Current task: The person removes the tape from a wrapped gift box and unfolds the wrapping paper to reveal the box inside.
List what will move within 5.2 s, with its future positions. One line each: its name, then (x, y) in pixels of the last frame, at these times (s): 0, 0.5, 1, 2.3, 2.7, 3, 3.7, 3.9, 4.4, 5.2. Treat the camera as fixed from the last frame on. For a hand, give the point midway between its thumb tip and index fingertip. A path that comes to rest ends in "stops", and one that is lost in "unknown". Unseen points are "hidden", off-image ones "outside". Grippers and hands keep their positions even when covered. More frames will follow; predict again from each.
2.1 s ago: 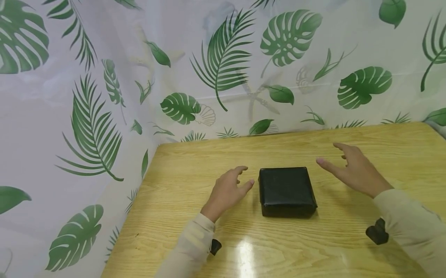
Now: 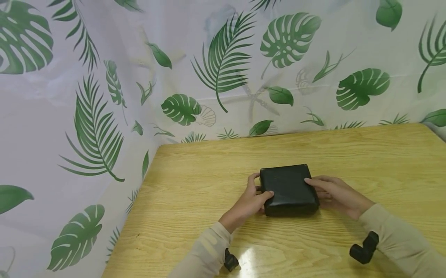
black wrapping paper: (289, 190) (298, 188) (305, 187) (294, 185) (292, 184) (291, 181) (295, 183) (293, 184) (292, 184) (285, 186)
left hand: (270, 177) (279, 176) (285, 179) (284, 170) (282, 171) (281, 169) (281, 169) (273, 169) (271, 175) (267, 171)
right hand: (306, 176) (316, 174) (315, 175) (311, 165) (312, 166) (308, 179) (309, 182) (311, 179) (314, 178) (312, 173)

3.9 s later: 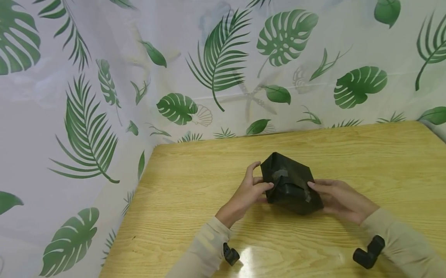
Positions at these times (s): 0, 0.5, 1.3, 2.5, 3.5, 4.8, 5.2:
black wrapping paper: (291, 184) (289, 184) (282, 186) (286, 187) (286, 186) (281, 186) (281, 187)
left hand: (270, 168) (269, 175) (264, 171) (292, 183) (292, 184) (257, 173) (264, 179)
right hand: (309, 179) (311, 177) (310, 172) (303, 182) (314, 181) (292, 184) (291, 185)

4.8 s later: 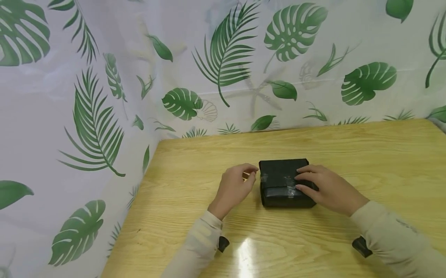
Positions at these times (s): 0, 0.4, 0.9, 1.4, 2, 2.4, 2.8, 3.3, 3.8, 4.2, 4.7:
left hand: (262, 169) (269, 175) (269, 176) (270, 176) (270, 176) (267, 176) (262, 174) (253, 176) (242, 186) (243, 187) (287, 185)

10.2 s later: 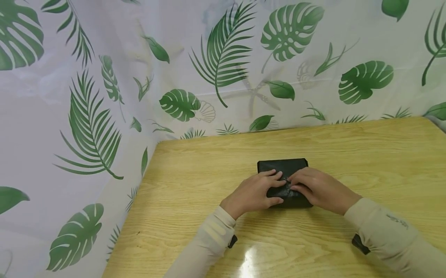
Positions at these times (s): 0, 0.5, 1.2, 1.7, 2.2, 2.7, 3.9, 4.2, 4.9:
right hand: (294, 184) (293, 181) (295, 187) (300, 188) (300, 195) (290, 206) (302, 184) (305, 180) (306, 173)

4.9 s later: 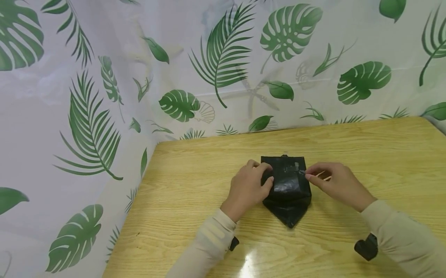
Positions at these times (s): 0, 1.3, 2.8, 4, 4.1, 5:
black wrapping paper: (286, 188) (284, 187) (266, 190) (265, 191) (266, 191) (263, 195)
left hand: (277, 172) (260, 176) (247, 186) (266, 167) (266, 167) (265, 171)
right hand: (305, 173) (304, 177) (302, 178) (297, 170) (290, 166) (275, 170)

